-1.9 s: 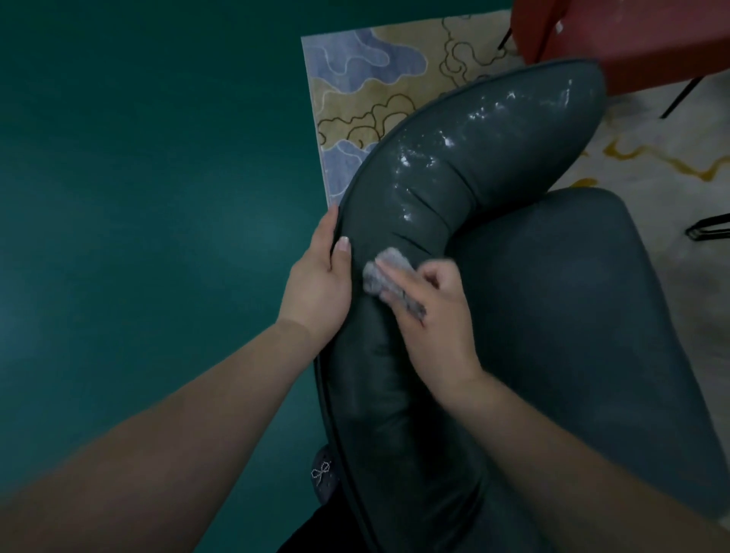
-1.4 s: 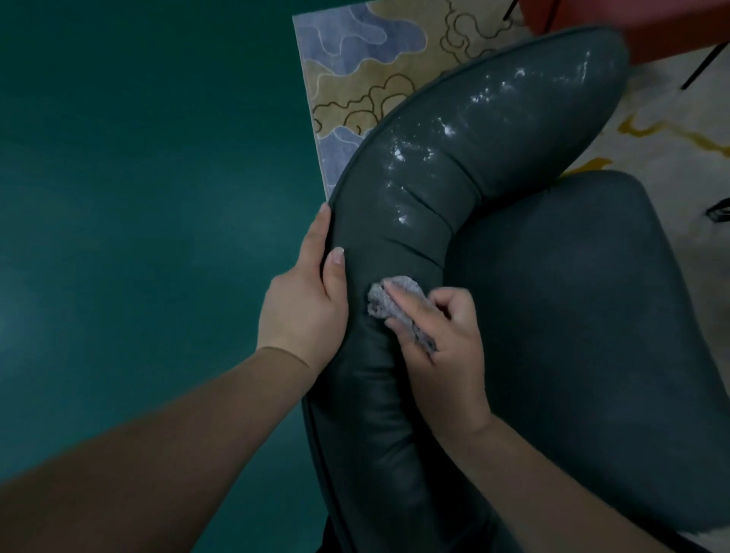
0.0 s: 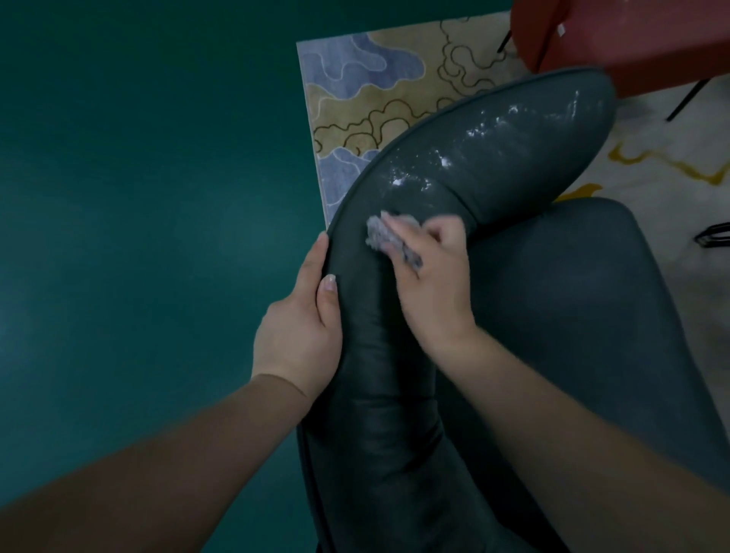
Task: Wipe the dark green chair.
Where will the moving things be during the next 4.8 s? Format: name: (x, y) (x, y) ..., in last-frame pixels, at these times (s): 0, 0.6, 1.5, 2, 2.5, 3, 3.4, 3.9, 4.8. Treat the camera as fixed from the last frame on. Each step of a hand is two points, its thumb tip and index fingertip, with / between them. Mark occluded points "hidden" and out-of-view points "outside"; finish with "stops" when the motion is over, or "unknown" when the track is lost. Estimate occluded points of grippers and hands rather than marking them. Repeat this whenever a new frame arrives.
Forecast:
small gray cleaning cloth: (394, 236) (389, 178) (387, 180) (392, 163) (433, 130) (485, 118) (537, 101) (549, 107) (584, 113)
left hand: (328, 276)/(325, 229) (326, 275)/(322, 228) (366, 188)/(370, 157) (361, 184)/(373, 163) (374, 172)/(384, 152) (421, 122)/(428, 117) (500, 77)/(489, 105) (513, 85)/(534, 60) (526, 95)/(555, 62)
right hand: (388, 246)/(386, 215) (387, 185)/(387, 160) (384, 185)/(386, 158) (385, 171)/(384, 151) (435, 137)/(431, 116) (482, 126)/(492, 101) (530, 112)/(546, 83) (537, 116)/(560, 93) (582, 109)/(594, 113)

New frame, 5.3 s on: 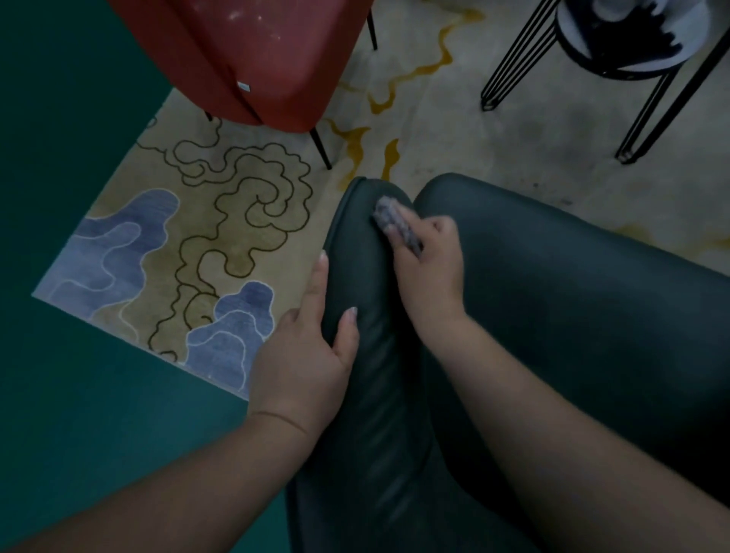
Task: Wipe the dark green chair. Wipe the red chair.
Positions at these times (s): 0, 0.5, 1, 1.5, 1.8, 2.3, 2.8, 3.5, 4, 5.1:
small gray cleaning cloth: (394, 221) (410, 241) (421, 246) (423, 270) (389, 340) (435, 436) (437, 405) (80, 212) outside outside
left hand: (353, 311)/(320, 249) (352, 309)/(319, 246) (350, 308)/(316, 248) (339, 305)/(317, 249) (332, 301)/(315, 248) (336, 299)/(313, 248) (252, 388)/(240, 308) outside (35, 86)/(57, 53) outside
right hand: (387, 226)/(395, 215) (404, 242)/(404, 224) (419, 247)/(414, 232) (416, 275)/(415, 253) (385, 346)/(386, 313) (422, 434)/(419, 423) (428, 407)/(425, 364) (41, 200)/(88, 182) outside outside

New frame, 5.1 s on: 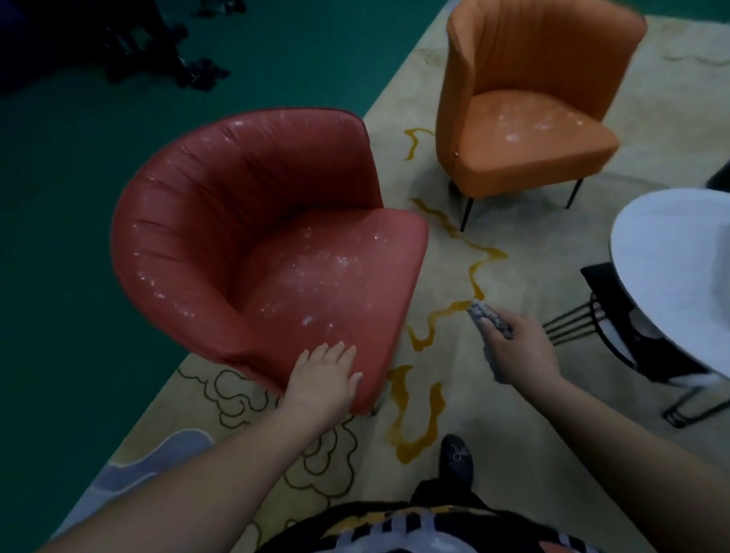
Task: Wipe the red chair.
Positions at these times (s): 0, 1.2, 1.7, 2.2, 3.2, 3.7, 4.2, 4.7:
small gray cleaning cloth: (487, 319) (325, 202) (294, 254) (302, 332) (317, 352) (318, 346) (317, 330) (314, 326)
left hand: (360, 369)/(352, 340) (295, 279)/(270, 275) (320, 336)/(294, 333) (330, 370)/(307, 373) (352, 370)/(324, 384) (347, 365)/(323, 379) (332, 355)/(312, 368) (323, 346)/(301, 358)
right hand: (482, 314)/(476, 307) (326, 204)/(318, 199) (297, 257)/(280, 259) (306, 333)/(289, 336) (320, 348)/(309, 357) (322, 341)/(312, 350) (326, 324)/(315, 333) (326, 325)/(312, 329)

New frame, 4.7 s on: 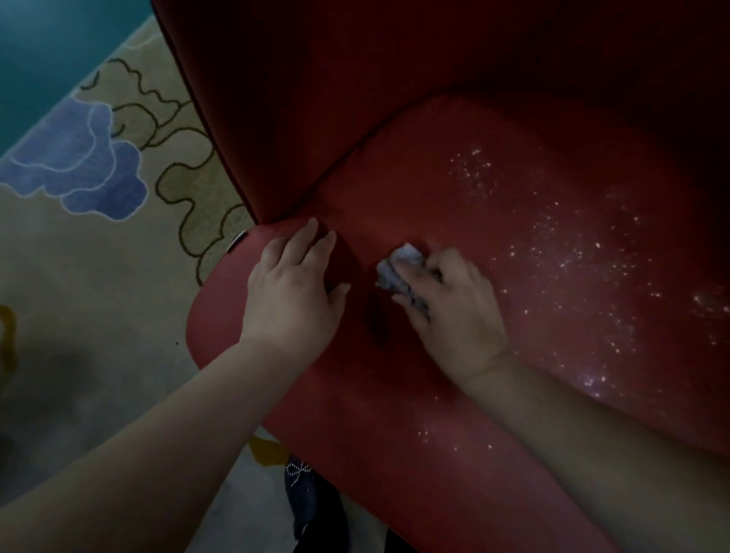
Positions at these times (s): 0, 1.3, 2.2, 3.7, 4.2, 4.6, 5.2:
small gray cleaning cloth: (403, 273) (458, 165) (549, 162) (534, 245) (498, 316) (476, 321) (487, 356)
left hand: (344, 283)/(327, 228) (419, 217)/(401, 159) (494, 205)/(486, 148) (466, 249)/(468, 192) (448, 281)/(452, 221) (432, 321)/(442, 261) (396, 341)/(408, 282)
right hand: (399, 302)/(395, 265) (474, 179)/(460, 140) (559, 170)/(561, 142) (519, 266)/(511, 248) (512, 338)/(490, 302) (472, 340)/(471, 303) (499, 376)/(487, 338)

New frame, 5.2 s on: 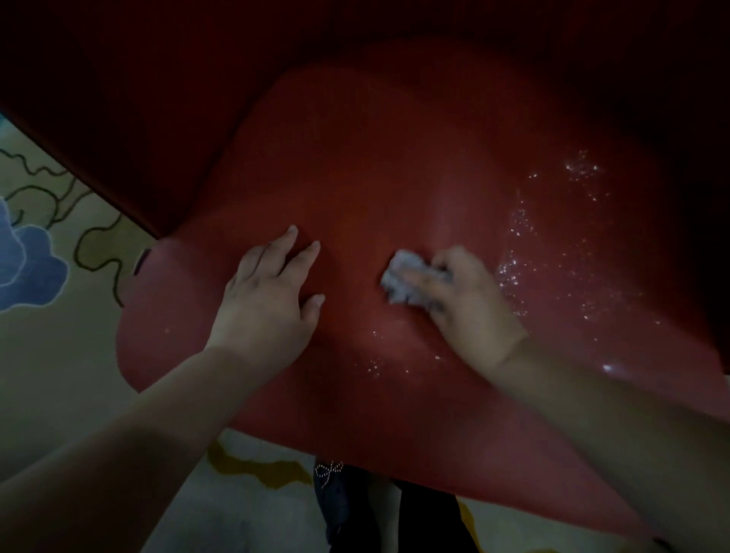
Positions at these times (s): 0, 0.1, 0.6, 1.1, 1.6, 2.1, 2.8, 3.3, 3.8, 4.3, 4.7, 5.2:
small gray cleaning cloth: (408, 279) (415, 238) (394, 276) (352, 331) (323, 352) (303, 375) (420, 338) (455, 367) (479, 329) (499, 262) (513, 243) (525, 168)
left hand: (320, 296)/(312, 238) (317, 297)/(308, 241) (290, 312)/(291, 261) (273, 331)/(271, 283) (253, 346)/(249, 296) (235, 349)/(236, 305) (282, 347)/(259, 294) (375, 329)/(365, 275) (407, 300)/(401, 247) (444, 236)/(442, 190) (471, 188)/(461, 125) (476, 204)/(470, 111)
right hand: (428, 295)/(400, 262) (423, 252)/(410, 217) (401, 295)/(385, 259) (372, 349)/(342, 314) (340, 368)/(309, 338) (314, 392)/(286, 364) (431, 361)/(409, 323) (469, 385)/(448, 349) (489, 352)/(467, 319) (516, 276)/(493, 247) (522, 263)/(503, 229) (534, 180)/(516, 153)

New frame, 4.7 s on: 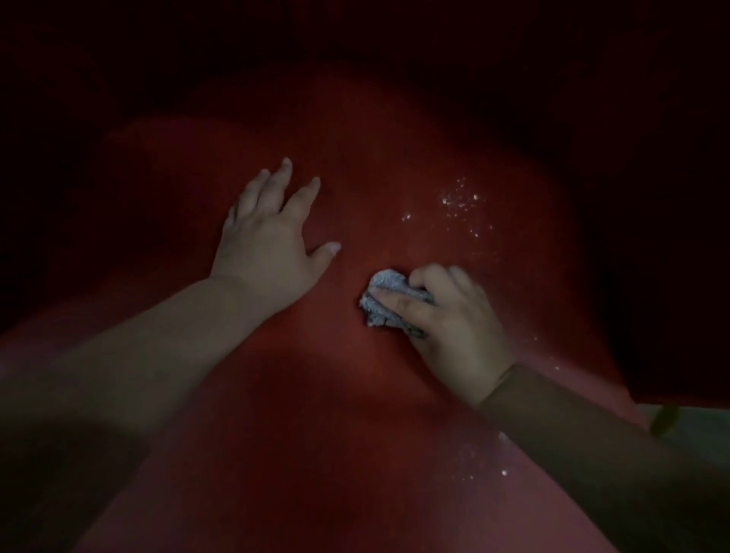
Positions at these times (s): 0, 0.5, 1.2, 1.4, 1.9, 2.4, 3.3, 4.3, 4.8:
small gray cleaning cloth: (391, 300) (397, 209) (410, 195) (430, 169) (507, 188) (515, 251) (500, 331) (434, 428) (466, 458)
left hand: (337, 242)/(315, 171) (352, 255)/(327, 152) (353, 255)/(326, 156) (353, 253)/(327, 153) (348, 245)/(334, 168) (387, 291)/(387, 224) (388, 344)/(393, 280) (356, 415)/(379, 354) (314, 429)/(337, 379)
right hand: (407, 319)/(376, 287) (409, 222)/(384, 194) (418, 213)/(402, 180) (443, 184)/(428, 159) (505, 194)/(504, 179) (512, 271)/(511, 230) (494, 352)/(498, 313) (434, 454)/(439, 412) (464, 483)/(475, 440)

